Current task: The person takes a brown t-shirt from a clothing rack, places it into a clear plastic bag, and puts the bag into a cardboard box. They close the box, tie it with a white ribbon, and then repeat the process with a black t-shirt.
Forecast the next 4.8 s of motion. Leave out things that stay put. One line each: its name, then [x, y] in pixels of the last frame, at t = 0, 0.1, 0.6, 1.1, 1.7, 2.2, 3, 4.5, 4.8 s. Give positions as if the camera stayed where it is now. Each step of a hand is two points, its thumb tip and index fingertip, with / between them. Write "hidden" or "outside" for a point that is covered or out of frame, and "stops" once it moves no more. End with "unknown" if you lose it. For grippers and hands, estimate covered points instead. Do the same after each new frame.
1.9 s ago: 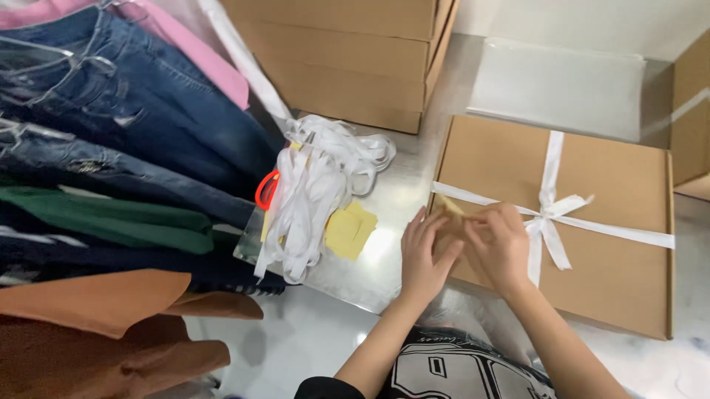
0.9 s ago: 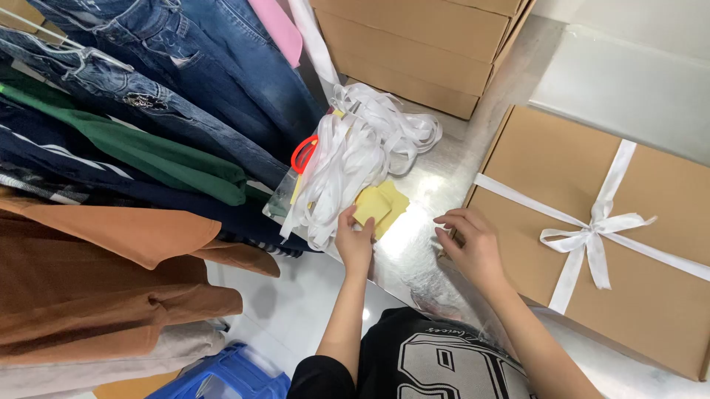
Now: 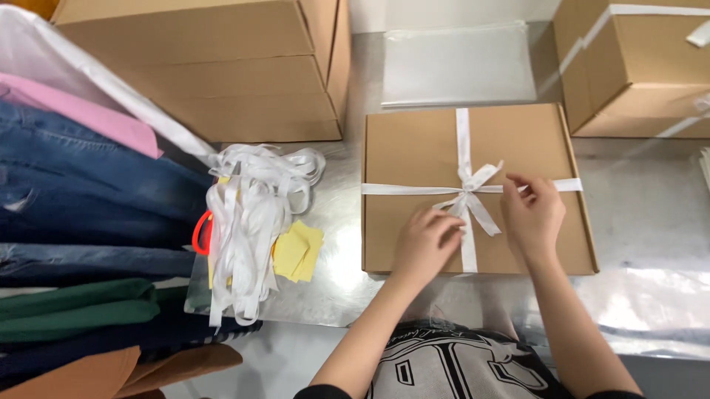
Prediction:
white ribbon: [466, 193] [468, 192] [470, 190] [445, 184] [450, 186] [462, 190] [450, 188] [464, 185] [466, 185]
left hand: [460, 234]/[459, 221] [484, 238]/[474, 219] [469, 216]/[463, 212] [350, 202]/[347, 208] [410, 211]/[408, 220] [431, 216]/[439, 218] [410, 203]/[410, 199] [369, 199]/[355, 185] [370, 196]/[357, 186]
right hand: [503, 187]/[507, 180] [496, 178]/[504, 174] [479, 177]/[485, 179] [580, 159]/[582, 168] [428, 231]/[431, 225] [648, 155]/[650, 140] [470, 160]/[464, 158] [590, 237]/[594, 225] [607, 257]/[597, 252]

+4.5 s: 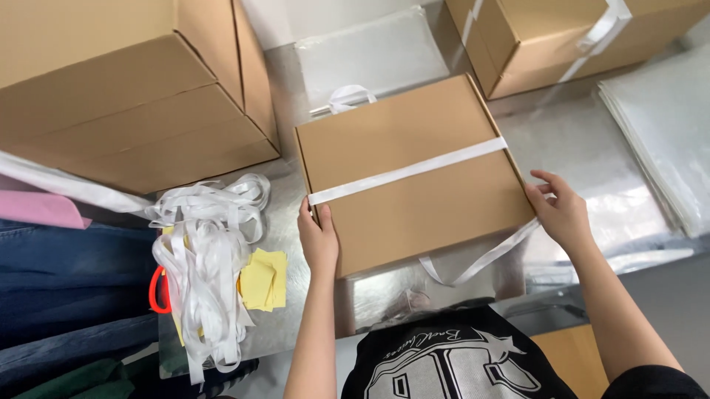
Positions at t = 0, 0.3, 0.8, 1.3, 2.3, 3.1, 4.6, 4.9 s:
white ribbon: [408, 171] [409, 170] [410, 170] [405, 167] [366, 191] [425, 281] outside outside
flat cardboard box: [410, 175] [412, 175] [413, 175] [415, 180] [552, 236] [543, 179] [558, 287] [558, 287]
left hand: [323, 209]/[306, 199] [323, 207]/[309, 200] [330, 207]/[308, 191] [486, 170]/[492, 149] [360, 162]/[339, 143] [434, 295]/[445, 295] outside outside
right hand: [532, 188]/[533, 176] [551, 202]/[542, 199] [516, 190]/[516, 202] [533, 204]/[524, 196] outside/[695, 259] [697, 240]/[684, 228] outside [608, 372]/[610, 396]

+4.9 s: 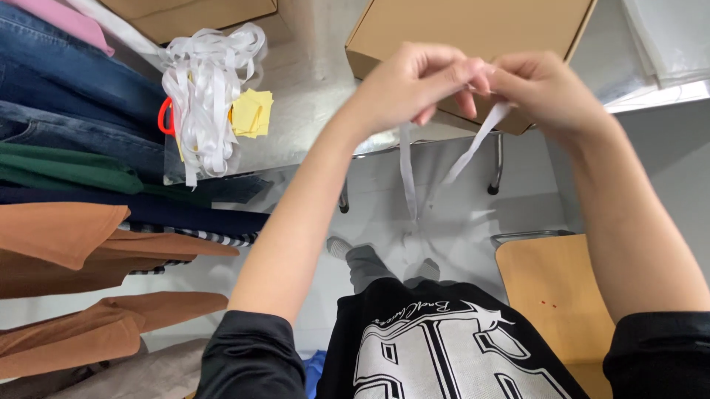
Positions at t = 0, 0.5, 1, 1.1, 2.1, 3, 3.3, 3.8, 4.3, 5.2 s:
white ribbon: [472, 122] [470, 107] [460, 92] [454, 84] [462, 106] [419, 119] [403, 114] [397, 111] [388, 125] [441, 116]
left hand: [479, 66]/[485, 91] [481, 77]/[474, 95] [478, 61]/[470, 84] [483, 35]/[484, 69] [444, 35]/[471, 62] [432, 31]/[477, 28] [383, 8]/outside outside [296, 3]/outside [395, 104]/[464, 111]
right hand: [485, 64]/[491, 102] [507, 46]/[480, 83] [502, 51]/[480, 70] [513, 31]/[496, 59] [473, 66]/[452, 68] [429, 127]/[404, 145] [409, 153]/[401, 171] [440, 182]/[428, 197] [453, 211]/[438, 225] [439, 79]/[417, 63]

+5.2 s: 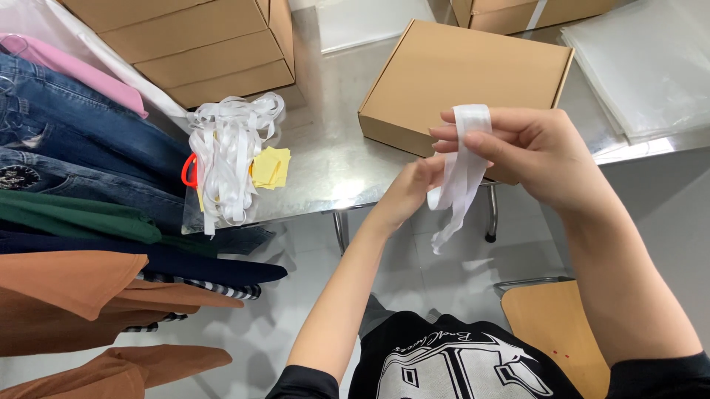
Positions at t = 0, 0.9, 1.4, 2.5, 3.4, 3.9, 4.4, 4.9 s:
white ribbon: [464, 166] [467, 167] [462, 174] [412, 163] [411, 171] [365, 167] [281, 175] [223, 189]
left hand: [425, 157]/[478, 163] [463, 210]/[472, 236] [456, 219]/[470, 242] [409, 101]/[444, 86] [420, 104]/[444, 103] [328, 86]/[360, 74] [219, 112]/[262, 105] [198, 138]/[206, 161]
right hand: [466, 137]/[444, 125] [497, 95]/[485, 96] [497, 106]/[486, 105] [429, 187]/[420, 213] [397, 152]/[395, 160] [384, 211]/[385, 227] [345, 232]/[344, 222] [228, 218]/[223, 183]

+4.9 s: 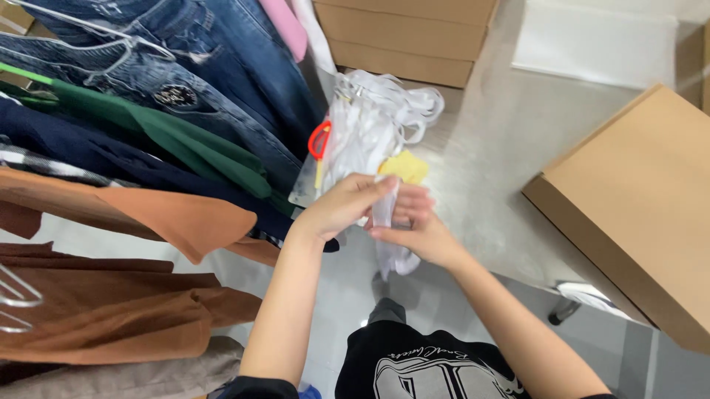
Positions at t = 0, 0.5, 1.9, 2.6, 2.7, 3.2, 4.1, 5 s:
white ribbon: [388, 222] [366, 162] [337, 156] stops
flat cardboard box: [643, 216] [643, 216] [643, 216] [667, 242] [678, 252] outside [687, 222] [687, 222]
clear plastic bag with black t-shirt: hidden hidden hidden hidden hidden outside [701, 207] outside
left hand: [407, 173]/[402, 202] [366, 93]/[362, 106] [515, 206]/[523, 211] [498, 192]/[507, 197] [506, 191]/[513, 196] [599, 200]/[605, 207] [604, 210]/[626, 165] [650, 144]/[644, 109]
right hand: [371, 244]/[377, 199] [341, 174]/[352, 160] [606, 274]/[591, 279] [627, 297]/[620, 301] [655, 297]/[651, 300] outside outside outside

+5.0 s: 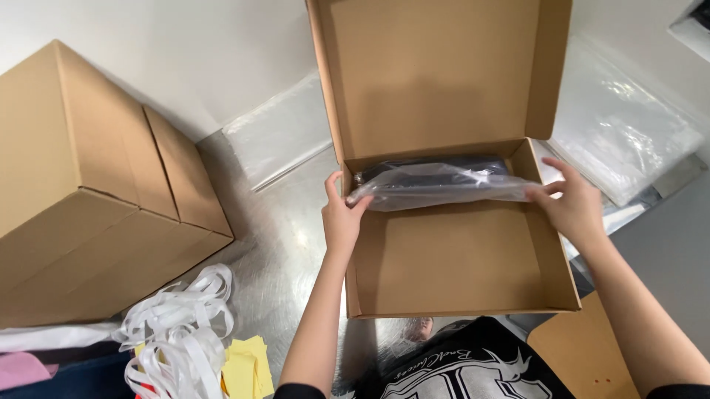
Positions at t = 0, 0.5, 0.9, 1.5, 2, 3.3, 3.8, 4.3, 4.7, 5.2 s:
clear plastic bag with black t-shirt: [444, 186] [447, 185] [465, 238] [485, 335] [481, 338] [455, 344] [466, 344] [464, 354] [463, 390] [458, 352]
left hand: [370, 197]/[343, 176] [348, 170]/[325, 161] [358, 211]/[325, 181] [380, 349]/[349, 314] outside [358, 393]/outside outside outside outside outside
right hand: [529, 191]/[542, 164] [558, 147]/[570, 134] [604, 203]/[603, 179] [692, 372]/[656, 331] outside outside outside outside outside [429, 369]/[446, 353]

